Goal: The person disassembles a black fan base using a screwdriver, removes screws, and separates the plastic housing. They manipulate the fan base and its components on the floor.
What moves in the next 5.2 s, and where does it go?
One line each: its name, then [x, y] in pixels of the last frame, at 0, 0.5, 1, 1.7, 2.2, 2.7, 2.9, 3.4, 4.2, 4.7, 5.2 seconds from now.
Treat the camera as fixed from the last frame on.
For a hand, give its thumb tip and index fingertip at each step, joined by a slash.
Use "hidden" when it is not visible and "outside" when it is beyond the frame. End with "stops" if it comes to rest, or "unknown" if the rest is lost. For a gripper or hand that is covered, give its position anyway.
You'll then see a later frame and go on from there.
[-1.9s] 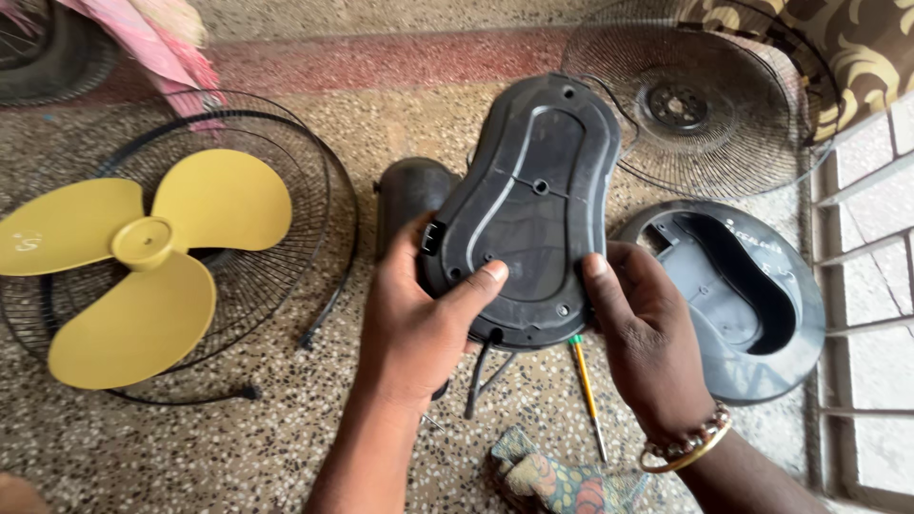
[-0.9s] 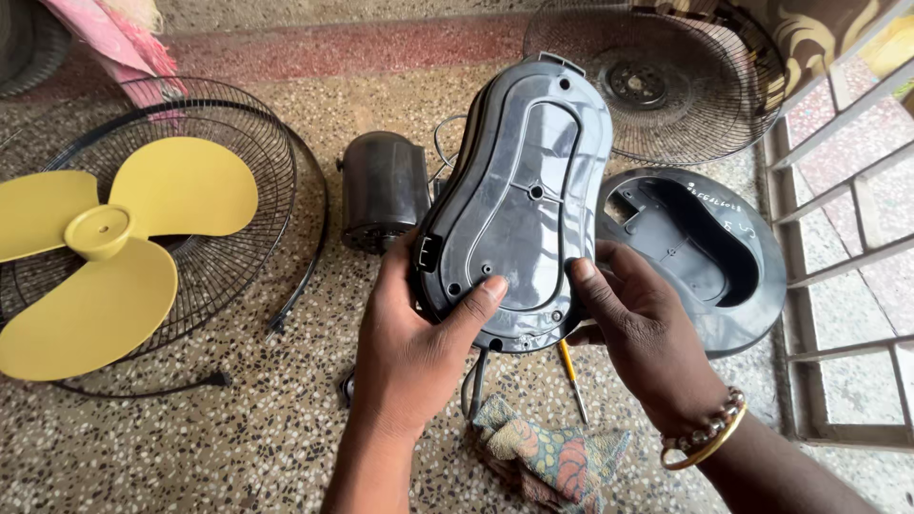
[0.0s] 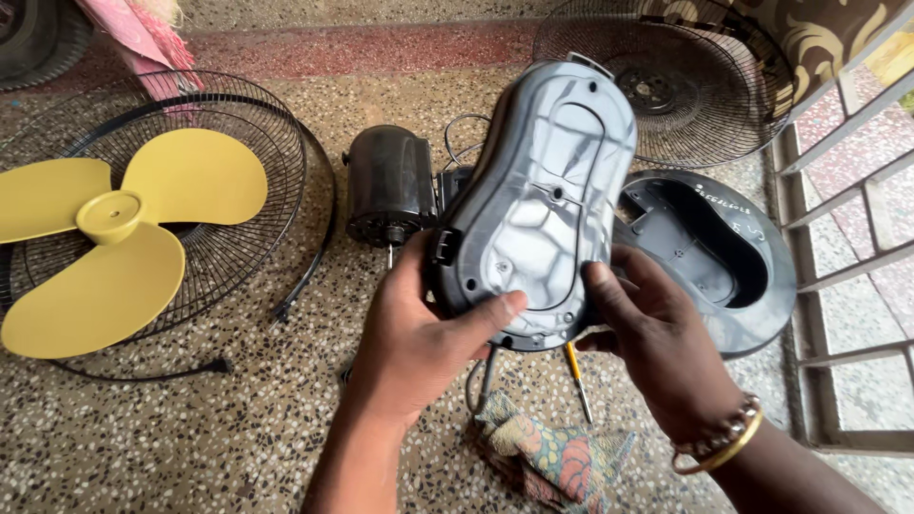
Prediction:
black plastic fan stand with base housing: [543, 211] [595, 282] [576, 185] [485, 177] [500, 182] [496, 173] [493, 172] [496, 172] [491, 170] [494, 168] [623, 258]
small metal screw: [568, 318] hidden hidden hidden hidden [542, 297] [539, 297] [534, 297] [525, 298] [524, 290] hidden
left hand: [515, 295]/[489, 246] [591, 370]/[580, 290] [585, 301]/[511, 225] [450, 276]/[426, 222] [456, 270]/[437, 210] [456, 262]/[434, 209] [453, 260]/[431, 207] [452, 261]/[434, 209] [447, 259]/[433, 212] [456, 255]/[437, 209] [624, 353]/[604, 273]
right hand: [597, 268]/[575, 264] [585, 315]/[556, 314] [571, 299]/[551, 292] [630, 274]/[617, 260] [619, 301]/[619, 277] [561, 324]/[557, 290] [552, 326]/[547, 295] [539, 329]/[534, 291] [542, 335]/[549, 298] [561, 319]/[589, 273] [618, 321]/[617, 310]

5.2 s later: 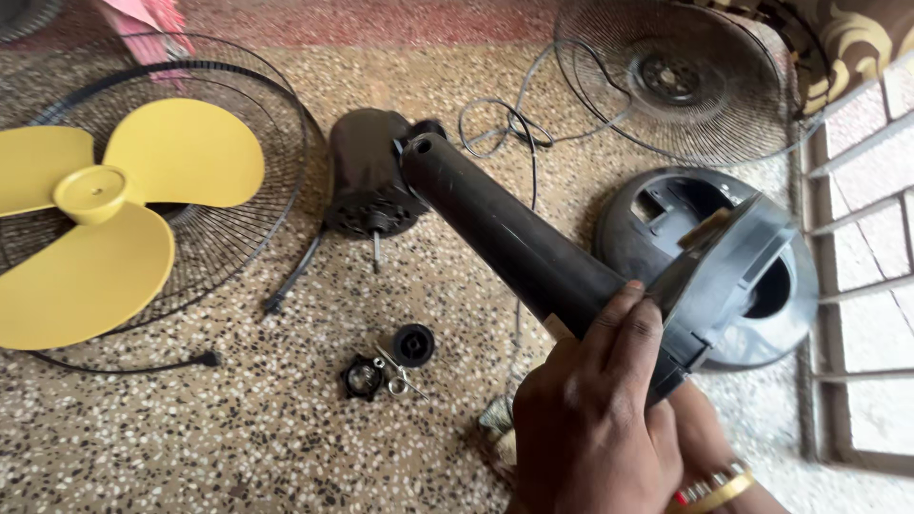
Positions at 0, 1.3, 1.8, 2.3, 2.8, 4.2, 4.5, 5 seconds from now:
black plastic fan stand with base housing: [657, 286] [552, 254] [616, 205] [649, 172] [546, 88] [504, 96] [493, 108] [482, 105]
small metal screw: hidden hidden hidden hidden [609, 295] [541, 307] [529, 300] [525, 283]
left hand: [658, 395]/[643, 307] [561, 340]/[558, 283] [611, 296]/[558, 224] [546, 264]/[518, 229] [428, 234]/[414, 205] [401, 259]/[374, 224] [391, 250]/[371, 220] [382, 239]/[366, 213]
right hand: [643, 350]/[641, 337] [519, 287]/[502, 278] [600, 296]/[574, 275] [788, 246]/[778, 232] [653, 323]/[657, 281] [540, 321]/[552, 277] [526, 318]/[544, 271] [519, 311]/[543, 261]

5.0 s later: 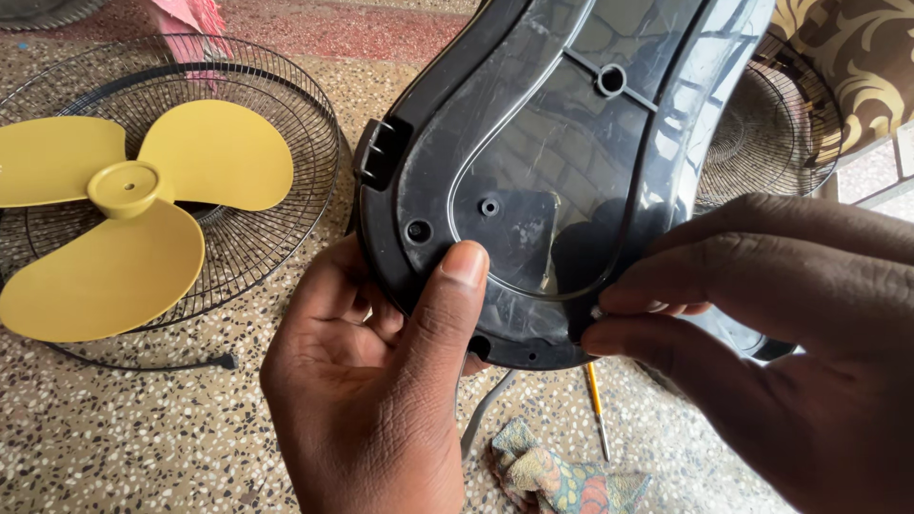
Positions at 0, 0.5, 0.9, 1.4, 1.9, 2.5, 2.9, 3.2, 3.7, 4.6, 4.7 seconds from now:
black plastic fan stand with base housing: [571, 143] [578, 146] [587, 144] [595, 144] [606, 146] [615, 159] [616, 144] [621, 148] [648, 170] [661, 178] [659, 178]
yellow screwdriver with green handle: [594, 397] [594, 397] [594, 397] [594, 397] [594, 397] [595, 401] [642, 346] outside [909, 367] outside outside
small metal screw: [596, 311] [598, 329] [604, 330] [616, 329] [627, 328] [629, 339] [630, 318] [630, 325] [652, 346] [663, 348] [660, 347]
left hand: [466, 263]/[442, 235] [469, 280]/[437, 245] [483, 280]/[450, 248] [492, 281]/[464, 255] [509, 281]/[473, 251] [513, 281]/[482, 249] [512, 256]/[489, 238] [519, 258]/[498, 246] [549, 274]/[522, 257] [568, 279]/[536, 257] [568, 279]/[537, 255]
right hand: [589, 339]/[614, 291] [627, 365]/[656, 315] [627, 375]/[634, 323] [613, 381]/[625, 325] [652, 376]/[651, 336] [590, 402]/[618, 409] [625, 370]/[618, 387] [850, 342]/[820, 319] [855, 345]/[835, 325] [841, 386]/[810, 363] [829, 416]/[805, 375]

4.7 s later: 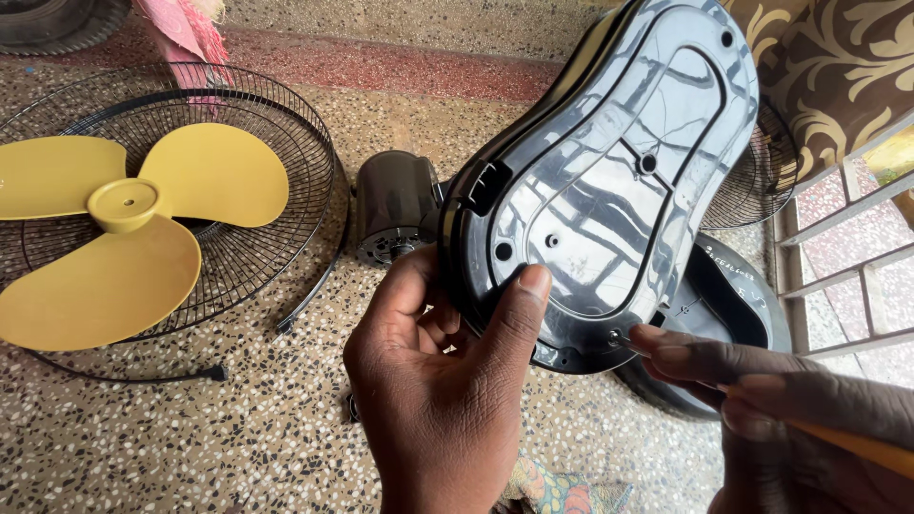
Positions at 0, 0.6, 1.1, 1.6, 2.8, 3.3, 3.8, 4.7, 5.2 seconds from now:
black plastic fan stand with base housing: [611, 193] [617, 197] [626, 206] [630, 206] [636, 221] [635, 221] [640, 233] [663, 251] [667, 258]
yellow screwdriver with green handle: [843, 440] [790, 482] [820, 466] [834, 416] [813, 447] [807, 440] [802, 441] [834, 461] [830, 449]
small metal screw: [615, 337] [621, 344] [622, 350] [627, 349] [624, 357] [622, 356] hidden hidden hidden
left hand: [537, 278]/[511, 260] [546, 283]/[518, 257] [556, 291]/[528, 266] [562, 291]/[532, 263] [569, 296]/[540, 269] [569, 296]/[540, 269] [580, 300]/[545, 273] [604, 312]/[572, 298] [616, 313]/[567, 295]
right hand: [753, 392]/[734, 358] [720, 405]/[712, 359] [727, 370]/[716, 373] [755, 377]/[764, 368] [717, 396]/[732, 390] [696, 397]/[726, 394] [680, 390]/[703, 382] [736, 358]/[693, 413] [724, 351]/[659, 373]

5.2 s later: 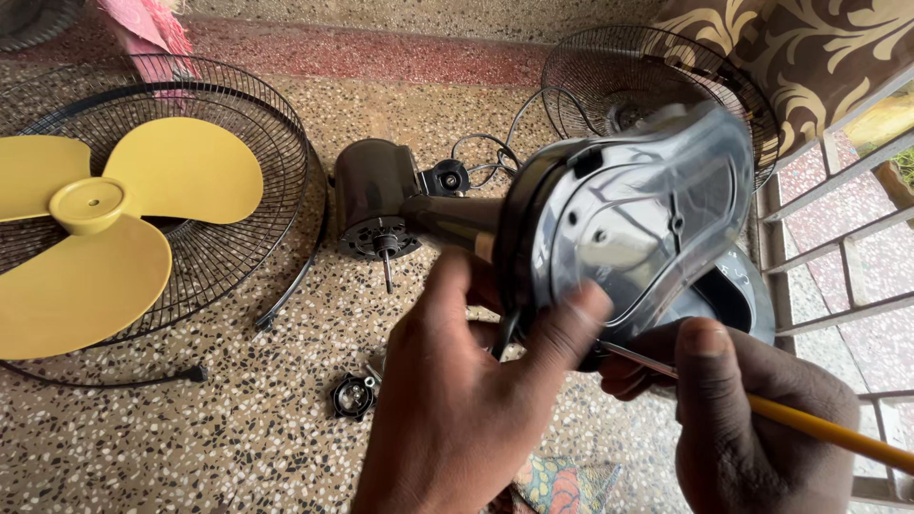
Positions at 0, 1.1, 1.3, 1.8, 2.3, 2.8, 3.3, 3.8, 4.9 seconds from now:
black plastic fan stand with base housing: [636, 236] [599, 197] [559, 157] [584, 163] [641, 257] [598, 302] [578, 304] [575, 297] [643, 225]
yellow screwdriver with green handle: [803, 421] [820, 463] [729, 420] [565, 340] hidden hidden hidden hidden [584, 367]
small metal screw: hidden [539, 300] [494, 274] [528, 276] [582, 340] hidden hidden hidden hidden
left hand: [586, 295]/[539, 279] [502, 264]/[466, 243] [454, 246]/[428, 200] [480, 253]/[449, 212] [574, 307]/[527, 261] [592, 378]/[585, 341] [582, 384]/[587, 353] [600, 374]/[552, 310] [596, 307]/[554, 230]
right hand: [698, 328]/[637, 354] [688, 401]/[660, 409] [623, 430]/[614, 433] [569, 365]/[573, 367] [613, 344]/[583, 328] [571, 330]/[557, 334] [557, 327]/[539, 326] [568, 326]/[544, 327] [657, 264]/[593, 269]

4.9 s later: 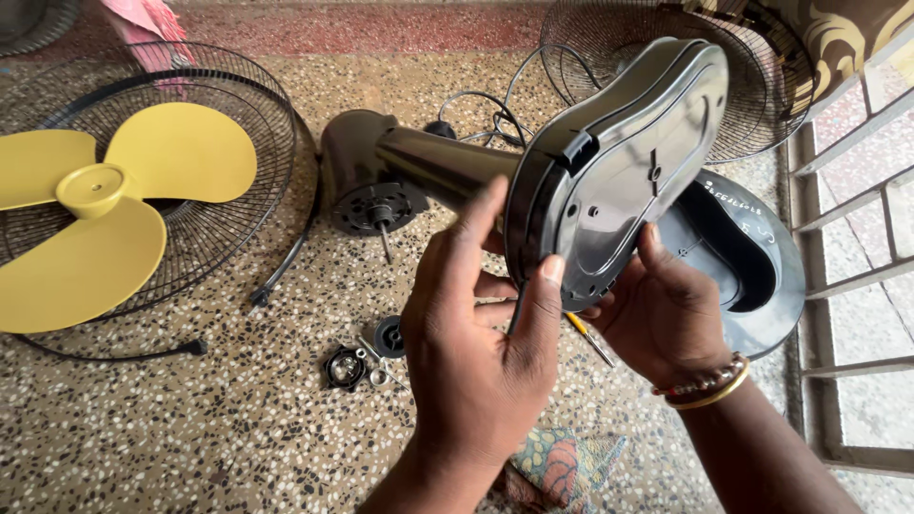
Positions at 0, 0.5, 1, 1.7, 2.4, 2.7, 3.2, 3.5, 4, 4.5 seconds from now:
black plastic fan stand with base housing: [621, 178] [608, 190] [578, 177] [543, 168] [535, 169] stops
small metal screw: hidden hidden hidden [678, 282] [624, 276] [599, 274] [558, 270] [518, 271] hidden hidden
left hand: [555, 263]/[508, 184] [579, 333]/[431, 119] [539, 315]/[416, 111] [529, 302]/[411, 129] [523, 288]/[406, 128] [514, 288]/[399, 127] [516, 286]/[395, 130] [514, 293]/[396, 131] stops
right hand: [651, 224]/[584, 233] [660, 242]/[642, 275] [631, 235]/[616, 277] [672, 280]/[650, 255] [592, 293]/[592, 274] [587, 292]/[584, 272] [564, 291]/[561, 269] [538, 298]/[533, 270] [536, 298]/[526, 270] [529, 296]/[525, 271]

